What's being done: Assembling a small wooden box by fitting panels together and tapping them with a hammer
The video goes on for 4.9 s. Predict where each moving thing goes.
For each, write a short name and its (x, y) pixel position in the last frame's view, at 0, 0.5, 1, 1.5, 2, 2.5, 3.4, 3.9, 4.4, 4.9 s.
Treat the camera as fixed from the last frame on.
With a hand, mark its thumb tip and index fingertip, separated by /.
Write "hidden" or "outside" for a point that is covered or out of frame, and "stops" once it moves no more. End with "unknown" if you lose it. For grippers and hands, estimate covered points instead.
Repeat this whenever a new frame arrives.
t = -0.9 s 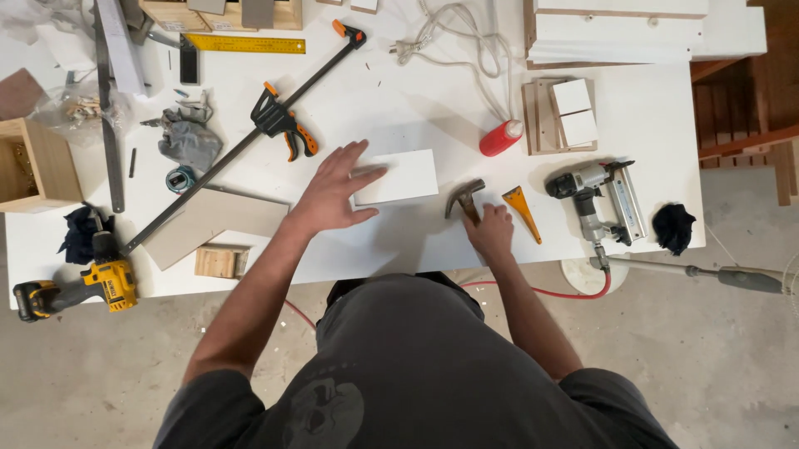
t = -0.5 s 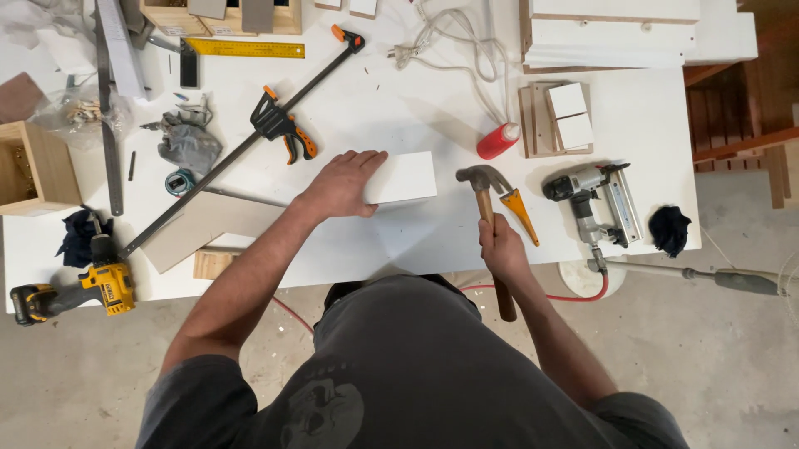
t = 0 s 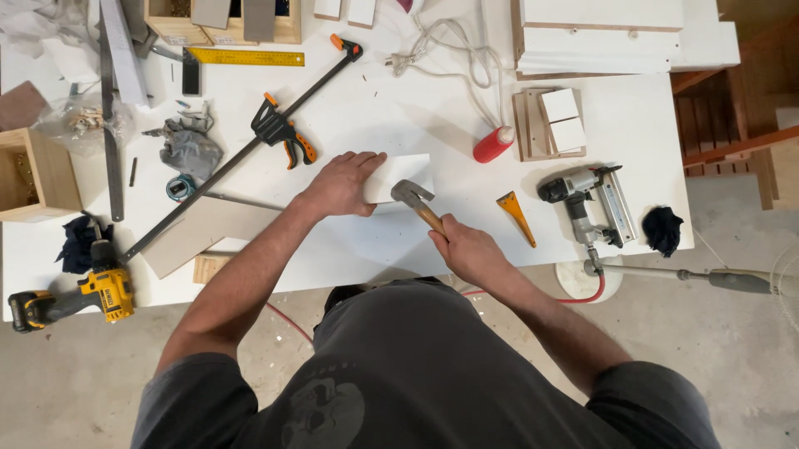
claw hammer with wooden handle: (436, 222) (482, 206) (479, 219) (507, 202) (507, 202) (507, 202) (507, 202) (507, 202) (507, 202) (486, 228)
left hand: (370, 210)/(386, 157) (371, 211)/(379, 157) (376, 207)/(370, 192) (369, 208)/(368, 194) (371, 209)/(369, 198) (382, 213)/(367, 168) (377, 212)/(392, 184) (369, 216)/(349, 175) (361, 214)/(353, 181) (411, 215)/(413, 161)
right hand: (434, 236)/(444, 231) (467, 218)/(478, 205) (463, 232)/(475, 221) (423, 197)/(432, 184) (423, 200)/(436, 188) (422, 215)/(431, 164) (424, 209)/(416, 183) (431, 211)/(437, 185) (432, 208)/(434, 188) (472, 246)/(481, 231)

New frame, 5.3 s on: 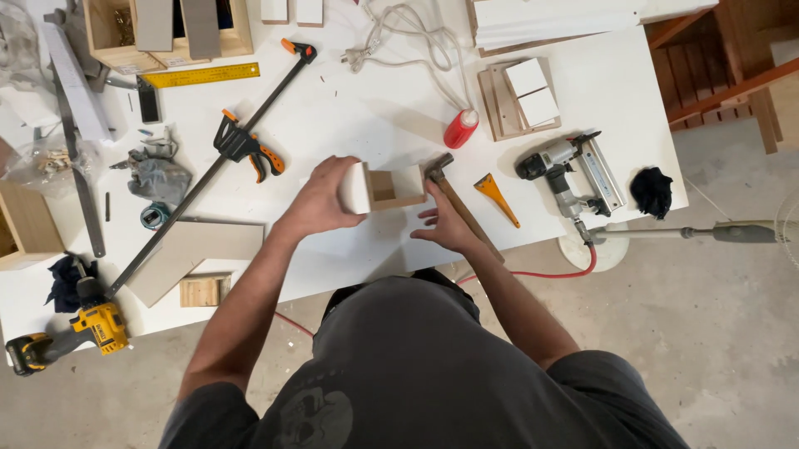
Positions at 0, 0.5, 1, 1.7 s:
small white wooden box: (382, 188) (362, 208) (355, 206) (355, 203)
left hand: (363, 223)/(358, 163) (323, 246)/(309, 193) (321, 239)/(308, 191) (325, 237)/(307, 192)
right hand: (414, 235)/(432, 183) (408, 227)/(403, 176) (400, 223)/(396, 173) (400, 221)/(394, 170)

